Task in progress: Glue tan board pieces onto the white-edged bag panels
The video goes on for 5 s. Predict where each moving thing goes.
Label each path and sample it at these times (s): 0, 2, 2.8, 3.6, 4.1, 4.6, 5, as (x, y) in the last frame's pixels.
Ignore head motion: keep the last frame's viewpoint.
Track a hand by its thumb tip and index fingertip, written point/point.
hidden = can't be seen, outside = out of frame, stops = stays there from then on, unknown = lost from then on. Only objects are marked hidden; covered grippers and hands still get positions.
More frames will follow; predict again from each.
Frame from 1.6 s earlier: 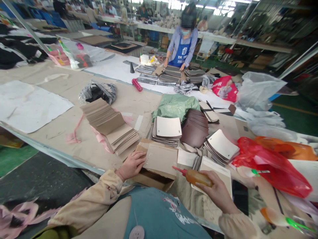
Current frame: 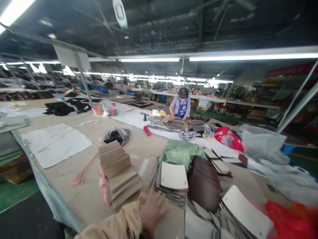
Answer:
tan board piece: (166, 219) (121, 205) (134, 203) hidden hidden (120, 193) (122, 196)
white bag panel: (174, 176) (174, 176) (174, 176) hidden hidden (180, 189) (175, 230)
left hand: (158, 238)/(172, 207) (109, 226)/(120, 191) (122, 223)/(133, 186) unknown

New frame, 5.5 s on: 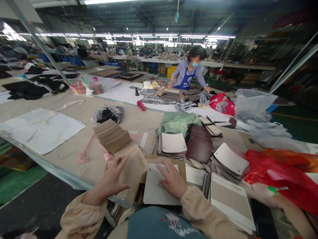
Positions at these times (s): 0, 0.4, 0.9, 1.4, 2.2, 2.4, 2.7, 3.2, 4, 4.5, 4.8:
tan board piece: (132, 169) (155, 160) (164, 157) (166, 162) (171, 161) (184, 161) (180, 173) (166, 179) stops
left hand: (128, 182)/(127, 155) (150, 178)/(150, 148) (169, 184)/(169, 153) (168, 191)/(173, 167) (168, 179)/(168, 164) (152, 174)/(152, 165) (147, 181)/(150, 175) (149, 171)/(147, 177) (150, 176)/(147, 178) stops
right hand: (164, 181)/(158, 166) (172, 203)/(171, 181) (177, 179)/(174, 180) (178, 182)/(177, 178) (185, 176)/(185, 180) (197, 176)/(197, 178) (196, 183)/(195, 184) (183, 185)/(183, 192) stops

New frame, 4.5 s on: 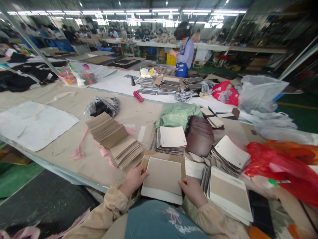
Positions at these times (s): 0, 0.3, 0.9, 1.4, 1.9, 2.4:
right hand: (180, 182)/(181, 189) (182, 182)/(182, 190) (182, 182)/(182, 186) stops

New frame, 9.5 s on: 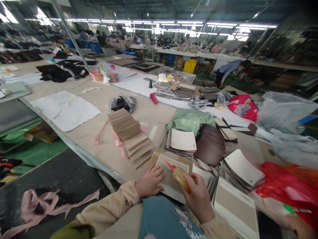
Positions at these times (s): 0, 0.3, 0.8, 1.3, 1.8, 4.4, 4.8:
amber glue bottle with red nozzle: (181, 178) (177, 173) (174, 170) (191, 182) (200, 187) hidden hidden
right hand: (185, 185)/(184, 173) (182, 180)/(176, 169) (179, 176)/(172, 168) (197, 189)/(190, 178) (206, 197)/(202, 184) unknown

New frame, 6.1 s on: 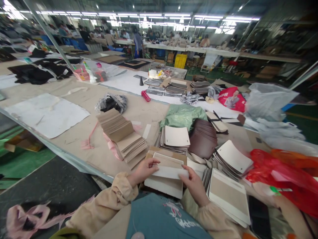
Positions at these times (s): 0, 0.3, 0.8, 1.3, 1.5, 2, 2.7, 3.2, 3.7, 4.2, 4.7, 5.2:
thin white strip: (169, 173) (169, 163) stops
left hand: (159, 168)/(159, 164) (157, 160)/(156, 156) (159, 157)/(159, 152) (156, 167)/(157, 165) (156, 173)/(158, 171) (155, 173)/(156, 172) (155, 174)/(156, 171) (155, 174)/(157, 170) (154, 174)/(157, 170) (154, 175)/(157, 171) (153, 175)/(156, 171) (156, 165)/(154, 157)
right hand: (180, 174)/(181, 166) (180, 167)/(182, 162) (179, 165)/(182, 160) (173, 170)/(174, 160) (164, 174)/(164, 162) (160, 175)/(159, 163) (169, 178)/(172, 166) (170, 177)/(173, 165) (173, 177)/(176, 166) (179, 178)/(181, 168) (180, 179)/(186, 166) (180, 180)/(183, 172)

